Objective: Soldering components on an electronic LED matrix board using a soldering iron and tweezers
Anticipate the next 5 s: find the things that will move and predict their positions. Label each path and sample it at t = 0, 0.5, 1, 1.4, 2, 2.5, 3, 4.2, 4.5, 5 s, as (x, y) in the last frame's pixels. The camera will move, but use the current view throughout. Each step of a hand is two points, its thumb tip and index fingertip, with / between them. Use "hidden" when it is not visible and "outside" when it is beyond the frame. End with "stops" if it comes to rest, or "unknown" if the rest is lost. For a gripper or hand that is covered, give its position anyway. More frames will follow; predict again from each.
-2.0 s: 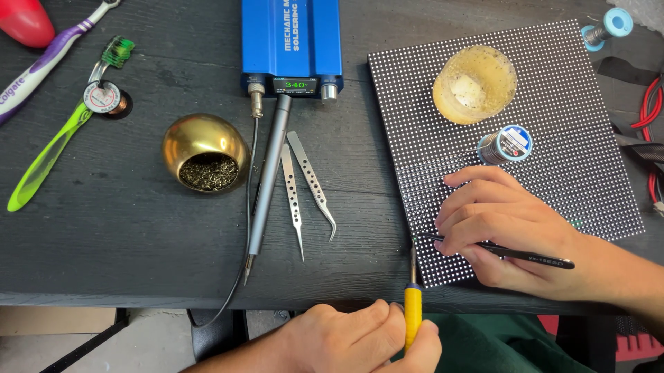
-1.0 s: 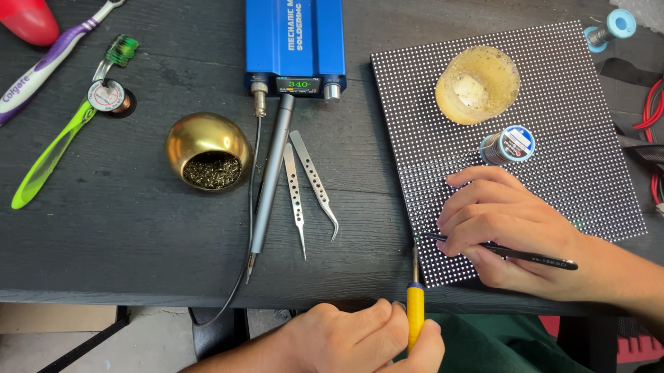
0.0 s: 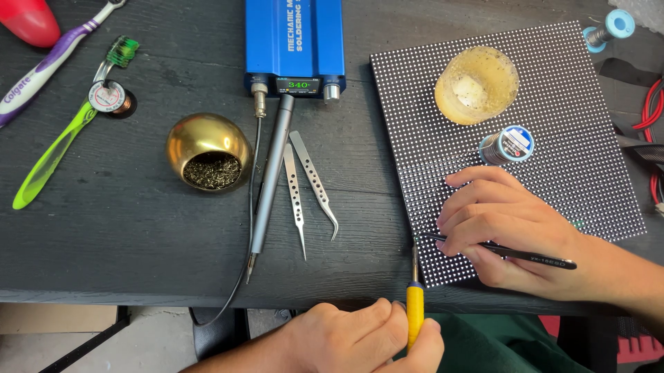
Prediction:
left hand: (415, 309)/(428, 327) (419, 313)/(430, 329) (416, 308)/(429, 329) (419, 321)/(428, 329) (417, 311)/(430, 328) (417, 313)/(429, 329) (420, 321)/(429, 329) (422, 322)/(433, 329) (420, 317)/(433, 329) (415, 321)/(433, 331)
right hand: (462, 249)/(446, 255) (464, 249)/(445, 254) (464, 249)/(446, 254) (464, 249)/(446, 254) (467, 250)/(445, 254) (464, 249)/(445, 254) (470, 251)/(451, 256) (473, 250)/(456, 259) stops

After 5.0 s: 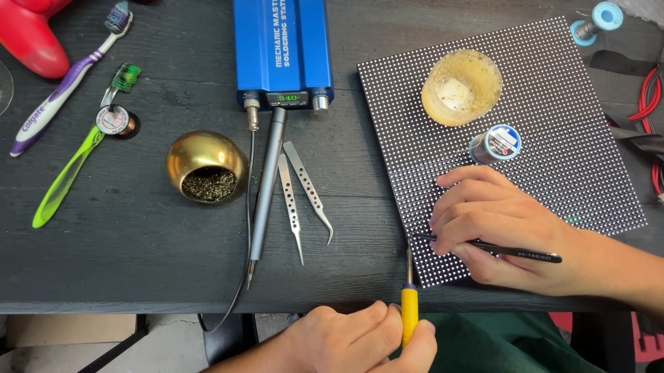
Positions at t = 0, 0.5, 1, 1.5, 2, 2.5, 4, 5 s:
yellow and blue soldering iron: (410, 314) (409, 313) (408, 313) (407, 312) (407, 311) (407, 312) (407, 312) (386, 292)
left hand: (401, 319)/(418, 328) (405, 314)/(420, 326) (407, 316)/(418, 325) (407, 317)/(417, 326) (407, 310)/(420, 326) (409, 312)/(422, 327) (406, 310)/(419, 326) outside
right hand: (456, 246)/(440, 256) (457, 246)/(439, 252) (456, 246)/(439, 252) (455, 246)/(438, 252) (456, 244)/(439, 250) (456, 245)/(438, 253) (454, 246)/(438, 252) (529, 318)/(488, 310)

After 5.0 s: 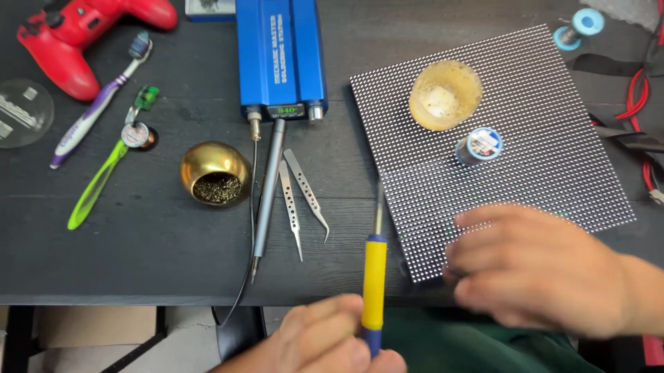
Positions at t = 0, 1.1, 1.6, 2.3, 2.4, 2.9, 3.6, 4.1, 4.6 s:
yellow and blue soldering iron: (373, 285) (658, 334) (486, 281) (468, 289) (467, 289) (464, 283) (467, 286) (465, 293) (462, 289)
black tweezers: hidden (475, 326) (378, 205) (389, 209) (390, 214) (392, 224) (390, 225) (387, 220) (385, 221)
left hand: (392, 362)/(365, 361) (432, 315)/(453, 296) (402, 226)/(398, 206) (406, 221)/(408, 207) (408, 223)/(407, 212) (416, 229)/(411, 220) (413, 226)/(412, 217) (410, 219)/(410, 210) (408, 220)/(408, 211)
right hand: (494, 303)/(460, 297) outside/(597, 364) (501, 337)/(494, 317) (492, 329)/(465, 321) (492, 328)/(464, 322) (488, 319)/(462, 320) (494, 324)/(464, 322) (484, 329)/(459, 323) (484, 324)/(458, 322)

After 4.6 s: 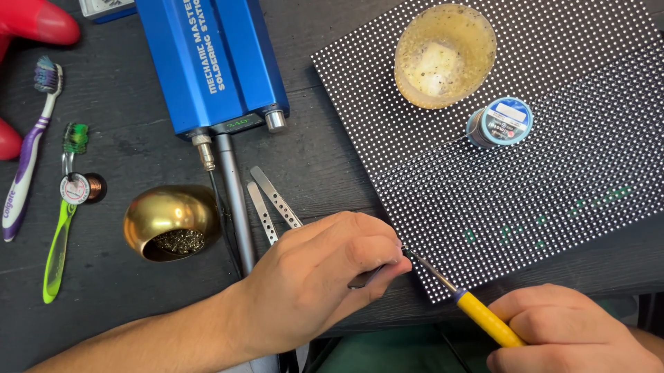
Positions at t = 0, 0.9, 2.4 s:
yellow and blue soldering iron: (490, 320) (529, 317) (546, 293)
black tweezers: (369, 274) (372, 262) (333, 205)
left hand: (402, 265)/(398, 260) (406, 270)/(399, 267) (353, 259)/(345, 139)
right hand: outside/(489, 364) outside/(521, 360) outside

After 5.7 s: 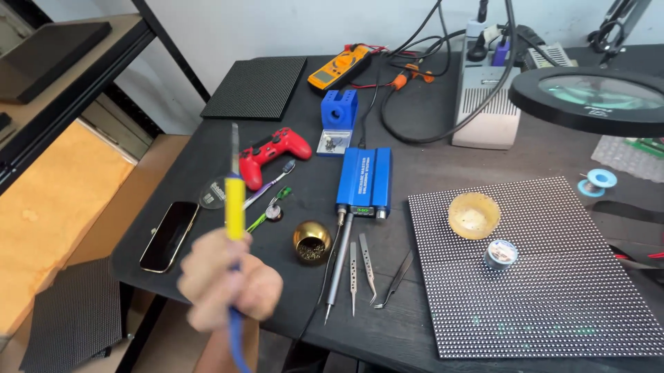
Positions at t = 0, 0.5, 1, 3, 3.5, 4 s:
yellow and blue soldering iron: (236, 210) (304, 126) (332, 114) hidden (347, 124) (347, 124)
left hand: (239, 302)/(229, 283) (273, 124)/(289, 124) (326, 118)/(331, 117) unknown

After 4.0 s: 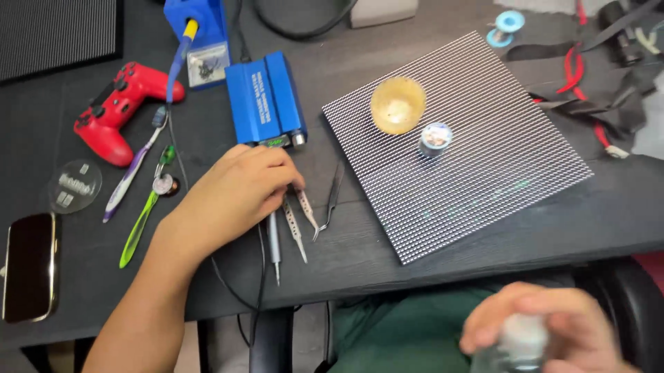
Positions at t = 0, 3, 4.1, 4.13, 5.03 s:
green toothbrush: (147, 207) (364, 155) (349, 153) (349, 153) (320, 180)
clear spray bottle: (514, 350) hidden (397, 292) (398, 292) (551, 186)
left hand: (281, 194)/(300, 191) (401, 140)/(361, 150) (359, 146)/(329, 148) (359, 147)/(329, 150) (331, 164)/(314, 178)

